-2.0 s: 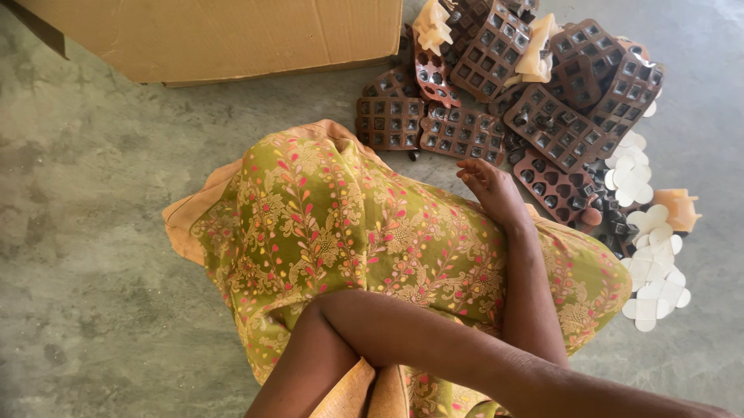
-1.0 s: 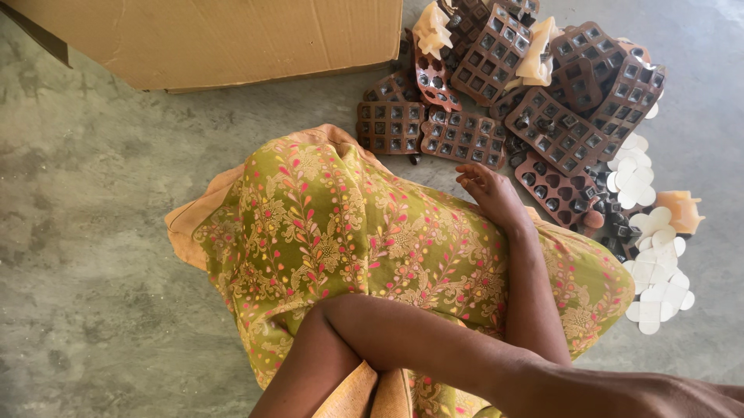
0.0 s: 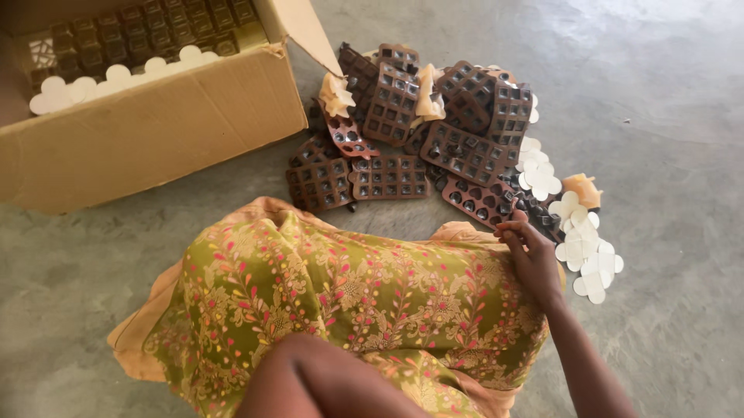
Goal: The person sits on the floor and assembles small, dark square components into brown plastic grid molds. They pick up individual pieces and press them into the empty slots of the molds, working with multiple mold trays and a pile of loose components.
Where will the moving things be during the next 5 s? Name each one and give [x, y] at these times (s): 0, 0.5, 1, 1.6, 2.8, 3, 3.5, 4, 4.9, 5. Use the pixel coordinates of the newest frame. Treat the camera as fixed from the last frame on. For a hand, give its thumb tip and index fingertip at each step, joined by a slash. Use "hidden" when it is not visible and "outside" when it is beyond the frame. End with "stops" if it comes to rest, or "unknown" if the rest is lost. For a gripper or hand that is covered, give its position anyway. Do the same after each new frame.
brown silicone mold with square cavities: [320, 186] [320, 186] [320, 186] [320, 186] [312, 165] [330, 135] [343, 122] [359, 120] [354, 135] [353, 133]
left hand: [508, 347]/[523, 349] [460, 262]/[474, 260] [321, 124]/[323, 120] [327, 126]/[333, 126] [317, 158]/[317, 149] [320, 136]/[315, 125] [330, 122]/[325, 117] [351, 133]/[347, 116] [356, 139]/[353, 139] [358, 137]/[353, 137]
right hand: [506, 233]/[500, 227] [443, 207]/[440, 205] [389, 170]/[386, 164] [373, 188]/[371, 184] [342, 197]/[338, 190] [380, 159]/[382, 149] [392, 125]/[378, 129] [395, 118]/[393, 111] [379, 140]/[384, 119] [371, 147]/[376, 125]

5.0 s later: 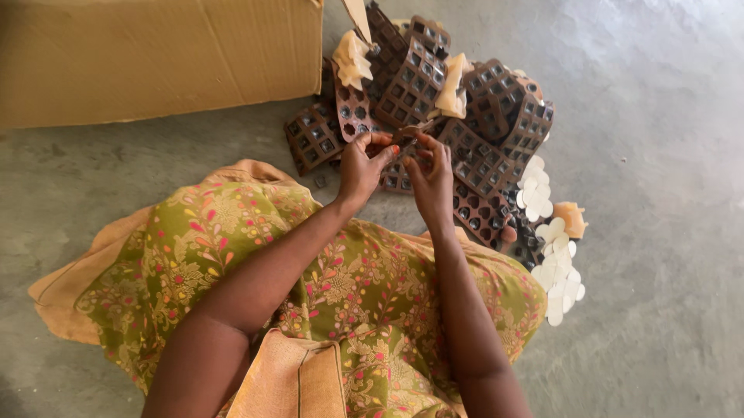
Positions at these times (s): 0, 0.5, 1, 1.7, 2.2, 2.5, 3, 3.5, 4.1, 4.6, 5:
brown silicone mold with square cavities: [400, 146] [406, 146] [404, 153] [385, 176] [376, 180] [385, 174] [388, 166] [387, 168] [387, 175] [388, 182] [389, 185]
left hand: [396, 146]/[390, 143] [403, 156]/[400, 155] [390, 149]/[383, 144] [376, 149]/[384, 132] [355, 178]/[348, 138] [368, 155]/[360, 136] [375, 156]/[383, 134] [375, 139]/[370, 139] [392, 156]/[388, 149] stops
right hand: [409, 160]/[420, 138] [408, 154]/[412, 140] [442, 147]/[441, 135] [417, 160]/[422, 148] [439, 157]/[434, 151] [407, 171]/[405, 164] [429, 157]/[420, 147] [421, 154]/[423, 146] [407, 157]/[405, 160] [392, 163]/[397, 155] [404, 159]/[398, 143]

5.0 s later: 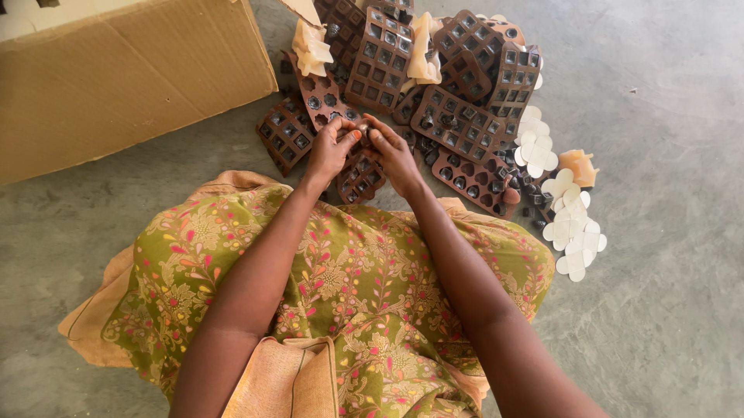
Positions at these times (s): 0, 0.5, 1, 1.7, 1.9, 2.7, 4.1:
brown silicone mold with square cavities: [362, 163] [363, 159] [381, 126] [360, 120] [361, 123] [348, 114] [351, 122]
left hand: [358, 132]/[358, 131] [366, 134]/[361, 127] [362, 130]/[358, 113] [354, 129]/[358, 122] [354, 130]/[358, 125] [345, 123]/[348, 111] [354, 133]/[351, 125]
right hand: [374, 132]/[367, 117] [396, 135]/[398, 101] [409, 118]/[406, 112] [368, 127]/[378, 109] [356, 135]/[370, 113] [397, 113]/[396, 106] [394, 115]/[386, 110]

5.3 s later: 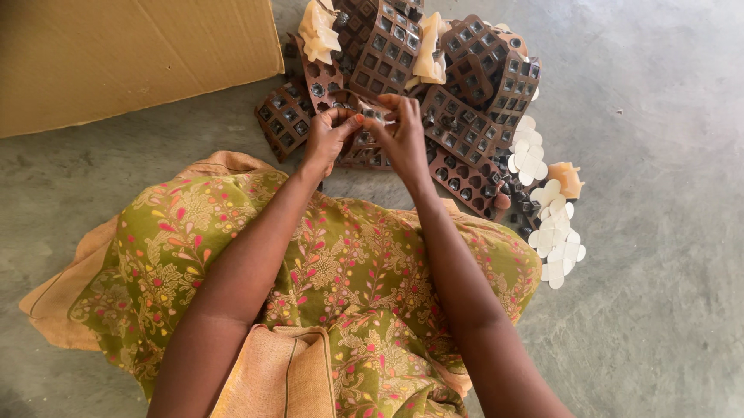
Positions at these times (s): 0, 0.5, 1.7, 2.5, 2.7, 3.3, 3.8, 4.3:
brown silicone mold with square cavities: [364, 120] [361, 122] [359, 109] [358, 114] [358, 116] [351, 118] [354, 114] [384, 101]
left hand: [362, 117]/[359, 119] [344, 109]/[341, 111] [359, 118]/[354, 106] [364, 118]/[363, 111] [363, 119]/[364, 110] [352, 117]/[353, 111] [362, 119]/[358, 114] [364, 123]/[357, 107]
right hand: [368, 122]/[381, 103] [398, 112]/[407, 102] [373, 124]/[376, 109] [391, 110]/[391, 108] [389, 112]/[388, 111] [364, 123]/[376, 91] [416, 105]/[419, 99] [414, 108]/[414, 100]

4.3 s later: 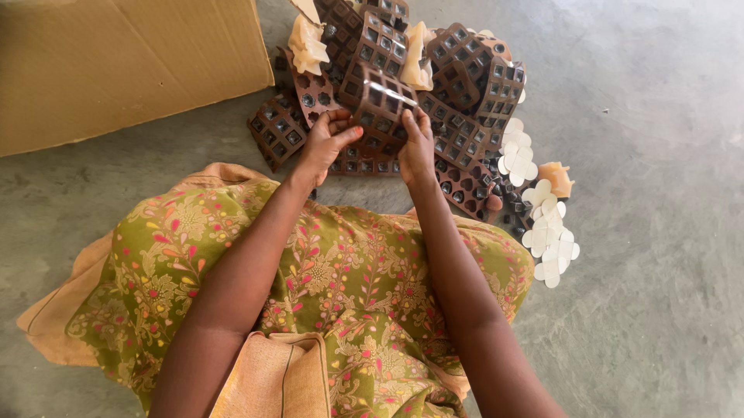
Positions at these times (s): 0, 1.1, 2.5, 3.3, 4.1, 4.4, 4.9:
brown silicone mold with square cavities: [378, 107] [356, 128] [353, 117] [353, 119] [348, 114] [342, 114] [358, 119]
left hand: [358, 129]/[351, 114] [344, 126]/[346, 119] [354, 125]/[347, 116] [359, 126]/[350, 108] [353, 131]/[352, 116] [350, 123]/[338, 102] [352, 121]/[350, 109]
right hand: [408, 113]/[408, 105] [404, 120]/[414, 108] [364, 127]/[370, 113] [382, 117]/[382, 109] [360, 134]/[368, 118] [392, 119]/[395, 107] [400, 111]/[405, 100]

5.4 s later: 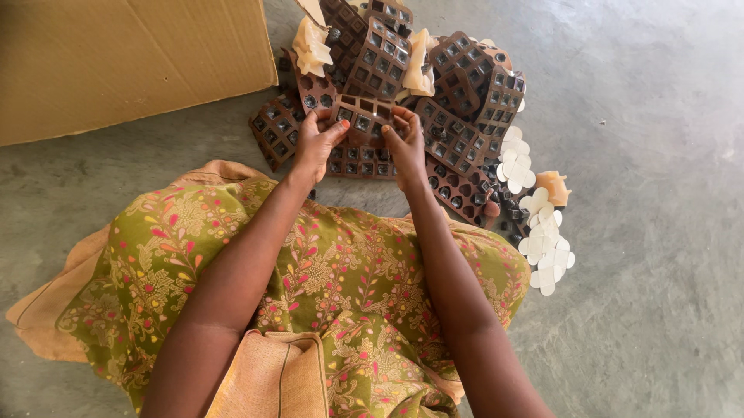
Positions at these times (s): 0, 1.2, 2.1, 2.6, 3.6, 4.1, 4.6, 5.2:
brown silicone mold with square cavities: [362, 122] [359, 122] [351, 127] [360, 121] [353, 113] [357, 114] [352, 112] [349, 108]
left hand: [347, 121]/[338, 111] [355, 125]/[350, 120] [340, 119]/[333, 114] [347, 133]/[344, 130] [342, 117]/[340, 112] [360, 139]/[355, 137] [351, 134]/[348, 123] [352, 118]/[352, 104]
right hand: [385, 126]/[395, 110] [367, 133]/[369, 110] [372, 132]/[367, 126] [380, 134]/[392, 122] [384, 128]/[391, 119] [378, 135]/[388, 112] [354, 148]/[360, 124] [399, 125]/[401, 116]

